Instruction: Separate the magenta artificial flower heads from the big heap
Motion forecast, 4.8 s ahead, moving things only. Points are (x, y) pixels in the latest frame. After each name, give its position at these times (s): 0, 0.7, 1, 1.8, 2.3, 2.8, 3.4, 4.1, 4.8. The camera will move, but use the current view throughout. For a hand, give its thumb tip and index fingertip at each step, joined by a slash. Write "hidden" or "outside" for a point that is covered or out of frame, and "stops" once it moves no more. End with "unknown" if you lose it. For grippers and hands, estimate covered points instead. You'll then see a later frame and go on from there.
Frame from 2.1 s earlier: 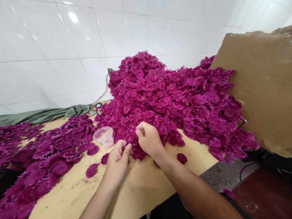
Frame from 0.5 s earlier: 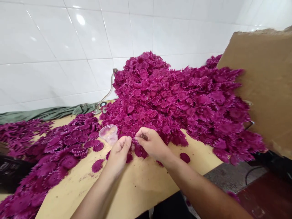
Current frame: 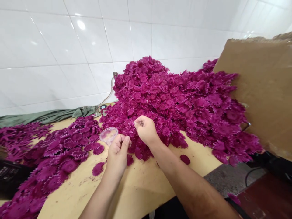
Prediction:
stack of magenta flower heads: (126, 141) (126, 143) (126, 141) (120, 147) (126, 145) (128, 145) (130, 145) (127, 147) (125, 149)
left hand: (131, 137)/(126, 147) (130, 142)/(126, 140) (132, 139)/(127, 140) (122, 142)/(121, 139) (125, 145)/(122, 139) (129, 148)/(122, 140) (129, 145)/(128, 143) (128, 145)/(125, 146) (127, 148)/(128, 150)
right hand: (134, 123)/(135, 125) (127, 149)/(130, 141) (128, 147)/(130, 143) (139, 134)/(139, 138) (131, 142)/(132, 145) (122, 153)/(130, 142) (133, 142)/(137, 150) (125, 152)/(136, 156) (126, 150)/(135, 154)

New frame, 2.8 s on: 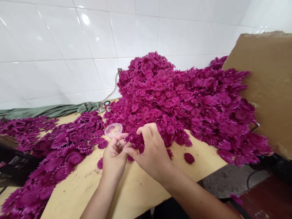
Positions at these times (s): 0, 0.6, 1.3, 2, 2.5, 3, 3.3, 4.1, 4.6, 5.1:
stack of magenta flower heads: (133, 140) (135, 140) (133, 143) (130, 144) (127, 148) (109, 172) (122, 149) (128, 140) (132, 149) (132, 147)
magenta flower head: hidden hidden hidden hidden hidden hidden hidden hidden (164, 102) (133, 142)
left hand: (134, 144)/(127, 135) (135, 140)/(133, 139) (134, 141)/(130, 141) (133, 143)/(134, 145) (132, 144)/(128, 151) (113, 159)/(111, 169) (129, 147)/(129, 144) (132, 141)/(131, 151) (138, 156)/(136, 166) (135, 136)/(132, 152)
right hand: (128, 148)/(136, 138) (138, 138)/(142, 146) (131, 147)/(141, 152) (132, 145)/(140, 150) (134, 134)/(140, 141) unknown

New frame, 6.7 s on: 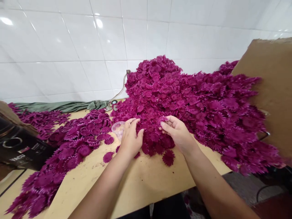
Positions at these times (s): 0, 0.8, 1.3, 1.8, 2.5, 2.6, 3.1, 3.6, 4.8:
stack of magenta flower heads: (139, 128) (144, 141) (137, 146) (142, 155) (154, 135) (153, 135) (149, 135) stops
left hand: (142, 130)/(142, 123) (147, 142)/(149, 137) (137, 145)/(141, 146) (127, 129)/(125, 128) (154, 136)/(156, 133) (154, 136)/(156, 132) (149, 130)/(149, 133) (151, 132)/(151, 130) (152, 130)/(145, 135)
right hand: (159, 123)/(161, 122) (146, 134)/(151, 144) (136, 145)/(145, 153) (141, 158)/(144, 163) (152, 131)/(159, 140) (154, 128)/(158, 139) (152, 131)/(156, 139) (151, 133)/(150, 134) (151, 129)/(153, 136)

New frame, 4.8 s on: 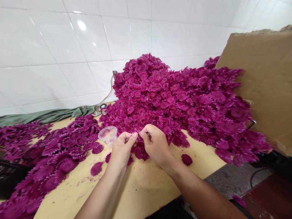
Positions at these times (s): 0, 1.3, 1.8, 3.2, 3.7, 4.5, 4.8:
stack of magenta flower heads: (138, 136) (136, 118) (151, 124) (159, 129) (155, 130) (96, 137) (90, 144)
left hand: (141, 133)/(135, 139) (140, 112)/(133, 115) (152, 123)/(147, 124) (158, 131)/(157, 125) (156, 127)/(154, 132) (97, 134)/(103, 131) (92, 147)/(97, 143)
right hand: (141, 132)/(143, 139) (168, 120)/(169, 111) (153, 122)/(155, 126) (162, 128)/(167, 136) (159, 129)/(164, 137) (177, 129)/(172, 124) (172, 135)/(169, 131)

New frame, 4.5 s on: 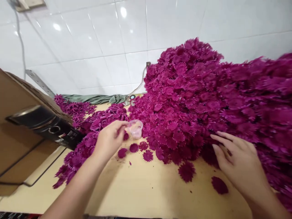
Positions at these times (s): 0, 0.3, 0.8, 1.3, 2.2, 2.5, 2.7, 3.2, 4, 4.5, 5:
small clear plastic cup: (135, 129) (135, 129) (135, 129) (135, 129) (139, 134) (138, 134) (137, 135) (135, 138) (138, 137) (137, 133) (136, 133)
stack of magenta flower heads: (125, 129) (120, 131) (117, 112) hidden hidden hidden hidden hidden hidden hidden hidden
magenta flower head: (134, 148) (134, 148) (134, 148) (134, 148) (134, 148) (134, 148) (134, 148) (134, 148) (134, 148) (134, 148) (125, 162)
left hand: (127, 127)/(132, 124) (121, 134)/(124, 131) (119, 111)/(121, 110) (128, 119)/(132, 118) (136, 133)/(140, 138) unknown
right hand: (216, 146)/(209, 137) (208, 153)/(203, 145) (198, 156)/(194, 151) (202, 161)/(196, 156) (193, 168)/(187, 163) (170, 149)/(165, 151) (145, 127)/(144, 128) (133, 135)/(136, 130) (140, 130)/(140, 127) (140, 123)/(142, 122) (125, 165)/(124, 161)

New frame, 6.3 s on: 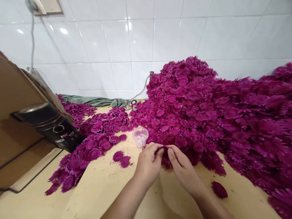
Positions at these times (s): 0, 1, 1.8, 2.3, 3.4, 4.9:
stack of magenta flower heads: (165, 150) (179, 144) (187, 140) (197, 136) (201, 141) (202, 148)
left hand: (162, 150)/(167, 149) (169, 143)/(167, 151) (174, 121)/(172, 125) (193, 132)/(193, 129) (204, 134)/(200, 134) (176, 113)/(174, 112)
right hand: (166, 149)/(162, 155) (178, 140)/(178, 146) (184, 139)/(184, 143) (198, 136)/(199, 143) (198, 136)/(196, 146) (198, 144)/(195, 142)

